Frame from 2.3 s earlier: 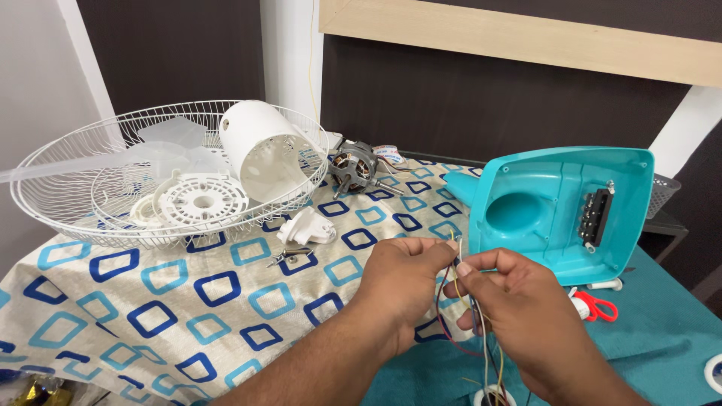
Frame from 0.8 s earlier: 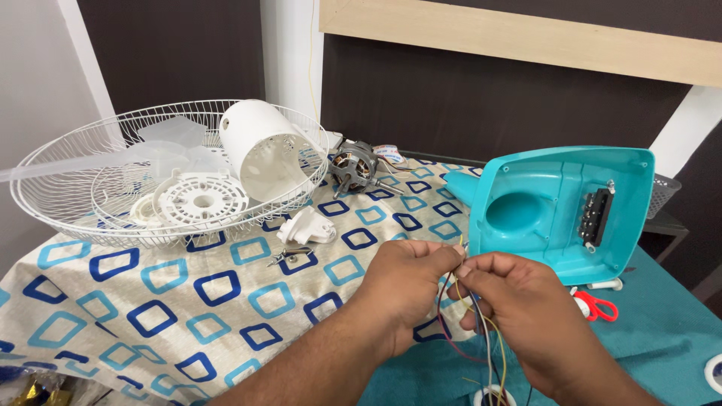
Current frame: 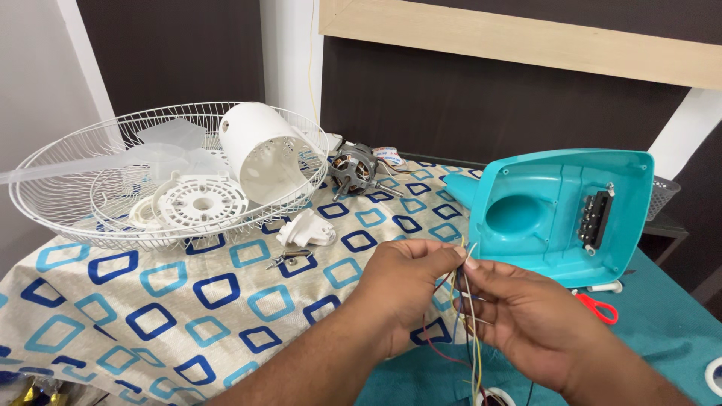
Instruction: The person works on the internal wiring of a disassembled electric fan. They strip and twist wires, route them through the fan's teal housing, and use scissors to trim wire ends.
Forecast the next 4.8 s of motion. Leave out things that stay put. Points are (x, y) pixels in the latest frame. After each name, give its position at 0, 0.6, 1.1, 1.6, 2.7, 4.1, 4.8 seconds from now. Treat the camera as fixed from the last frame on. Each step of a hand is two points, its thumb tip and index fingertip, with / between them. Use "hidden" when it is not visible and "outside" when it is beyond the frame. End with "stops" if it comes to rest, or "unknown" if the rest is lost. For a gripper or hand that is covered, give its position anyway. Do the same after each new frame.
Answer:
bundle of colored wires: (467, 309) (471, 310) (485, 311) stops
left hand: (461, 249)/(464, 262) (459, 257)/(466, 264) (419, 251)/(447, 256) (445, 260)/(434, 238) (454, 269)/(449, 227) (448, 269)/(441, 227) (454, 267)/(463, 261)
right hand: (473, 257)/(458, 272) (475, 267)/(459, 278) (490, 259)/(475, 268) (476, 257)/(459, 265) (468, 257)/(452, 277) (472, 261)/(453, 276) (475, 261)/(461, 276)

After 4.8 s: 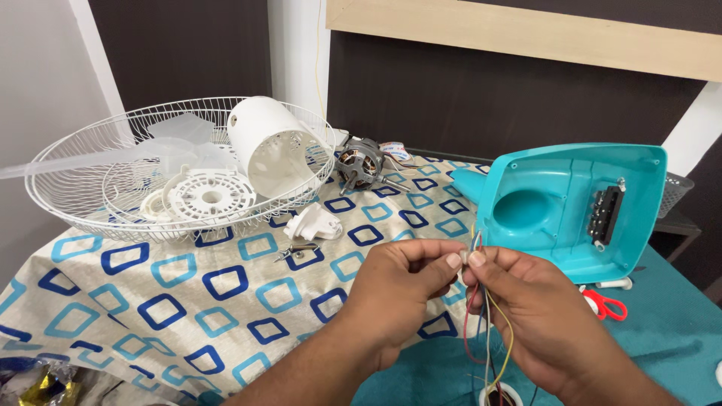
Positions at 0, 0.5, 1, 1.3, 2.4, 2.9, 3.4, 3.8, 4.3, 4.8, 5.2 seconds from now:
left hand: (458, 262)/(467, 257) (460, 259)/(466, 261) (457, 263)/(453, 266) (459, 261)/(459, 270) (462, 266)/(448, 280) (452, 274)/(444, 282) (446, 268)/(436, 279) (447, 269)/(436, 281) (438, 255)/(425, 266) (445, 263)/(427, 266) (433, 260)/(441, 263)
right hand: (479, 256)/(464, 271) (479, 259)/(465, 276) (471, 258)/(457, 270) (473, 258)/(457, 267) (472, 261)/(456, 274) (479, 249)/(459, 260) (477, 255)/(458, 266) (469, 254)/(449, 268) (463, 265)/(449, 276) (467, 260)/(453, 274) (469, 268)/(449, 277)

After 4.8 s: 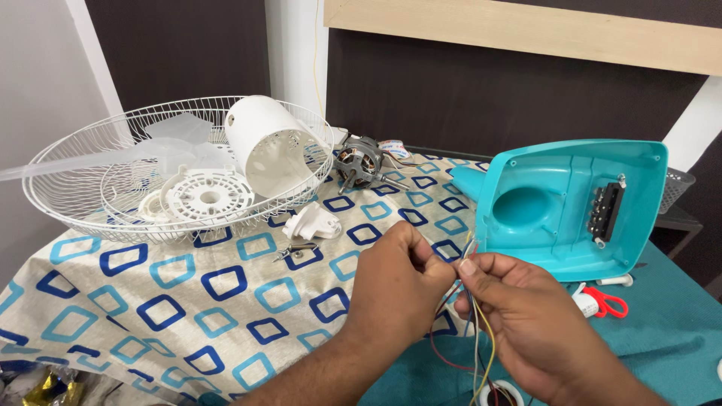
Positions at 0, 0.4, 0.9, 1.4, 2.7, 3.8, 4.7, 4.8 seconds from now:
bundle of colored wires: (474, 311) (474, 311) (481, 310) (480, 311) (476, 315) (479, 316) (497, 309) (497, 308)
left hand: (444, 261)/(426, 264) (432, 258)/(440, 261) (442, 257)/(434, 244) (430, 245)/(429, 227) (458, 262)/(424, 230) (454, 251)/(456, 270) (456, 254)/(457, 253) (456, 253)/(462, 252)
right hand: (466, 258)/(452, 271) (468, 266)/(449, 274) (479, 265)/(458, 271) (473, 258)/(455, 274) (462, 279)/(459, 274) (458, 275)/(462, 260) (465, 248)/(454, 268) (469, 251)/(456, 268)

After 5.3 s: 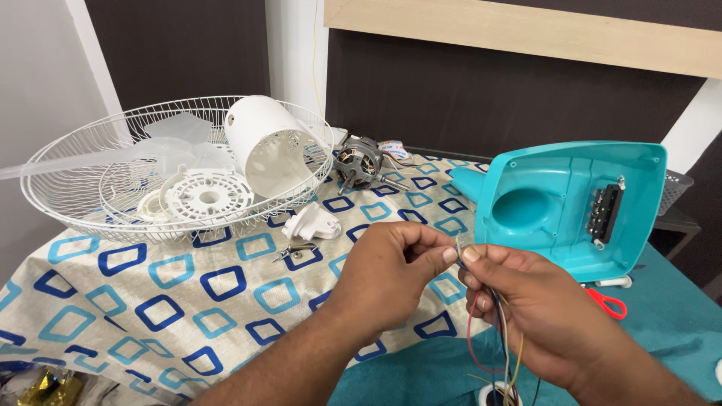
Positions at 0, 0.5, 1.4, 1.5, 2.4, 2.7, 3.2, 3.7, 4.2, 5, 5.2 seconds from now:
bundle of colored wires: (500, 311) (501, 312) (502, 316) (504, 317) (504, 321) (498, 318) (495, 323) (493, 328) (500, 317) (498, 315) (504, 315)
left hand: (452, 255)/(454, 256) (454, 256)/(447, 266) (458, 256)/(465, 259) (458, 258)/(465, 259) (453, 252)/(456, 259) (443, 258)/(446, 262) (449, 265)/(449, 263) (452, 265)/(446, 252) (454, 262)/(458, 259) (453, 258)/(448, 270) (453, 254)/(447, 265)
right hand: (470, 251)/(460, 271) (474, 250)/(463, 268) (472, 255)/(466, 269) (472, 254)/(473, 270) (477, 262)/(459, 264) (464, 282)/(467, 279) (458, 277)/(455, 267) (460, 265)/(455, 273) (477, 259)/(467, 276) (460, 264)/(454, 264) (465, 258)/(462, 273)

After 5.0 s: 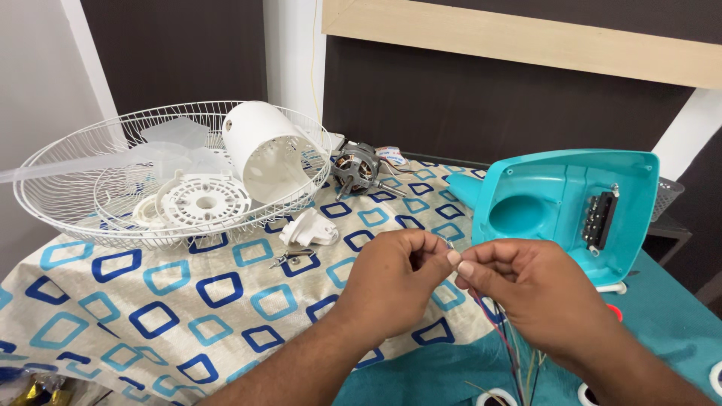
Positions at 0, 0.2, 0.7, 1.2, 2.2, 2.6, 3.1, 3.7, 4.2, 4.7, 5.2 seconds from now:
bundle of colored wires: (498, 318) (503, 318) (510, 314) (513, 316) (508, 317) (507, 318) (568, 315) (549, 315) (570, 316) (589, 316) (572, 315)
left hand: (453, 260)/(448, 273) (453, 257)/(447, 268) (457, 253)/(459, 260) (467, 250)/(478, 257) (466, 243)/(479, 267) (486, 245)/(484, 263) (534, 221)/(553, 233) (541, 224)/(542, 249) (543, 218)/(542, 235) (495, 230)/(460, 199) (495, 233)/(477, 218)
right hand: (460, 267)/(453, 267) (464, 261)/(461, 276) (479, 254)/(466, 267) (488, 251)/(476, 264) (485, 254)/(469, 274) (495, 263)/(477, 281) (553, 261)/(535, 272) (554, 261)/(520, 282) (584, 289)/(558, 315) (586, 278)/(552, 290) (546, 256)/(527, 269)

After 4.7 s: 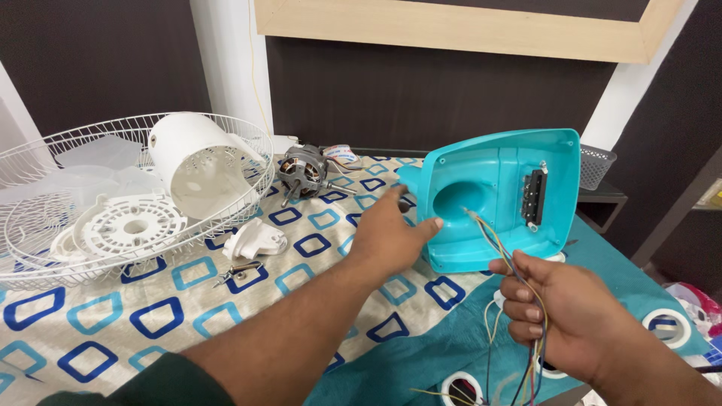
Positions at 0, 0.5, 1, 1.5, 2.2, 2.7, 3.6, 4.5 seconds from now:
bundle of colored wires: (532, 295) (516, 297) (479, 287) (479, 272) (454, 276) (453, 280) (453, 286) (456, 225)
teal fan housing: (500, 200) (494, 203) (479, 195) (469, 162) (494, 203) stops
left hand: (438, 223)/(404, 195) (437, 225)/(421, 212) (399, 179)/(391, 182) (389, 176)/(383, 180) (425, 240)/(391, 231) (464, 257)/(453, 302) (444, 237)/(456, 264) (420, 219)/(410, 220)
right hand: (527, 258)/(498, 274) (488, 243)/(473, 257) (456, 224)/(445, 215) (461, 233)/(446, 212) (442, 216)/(445, 208) (440, 213)/(437, 214) (474, 252)/(449, 279) (451, 214)/(454, 244)

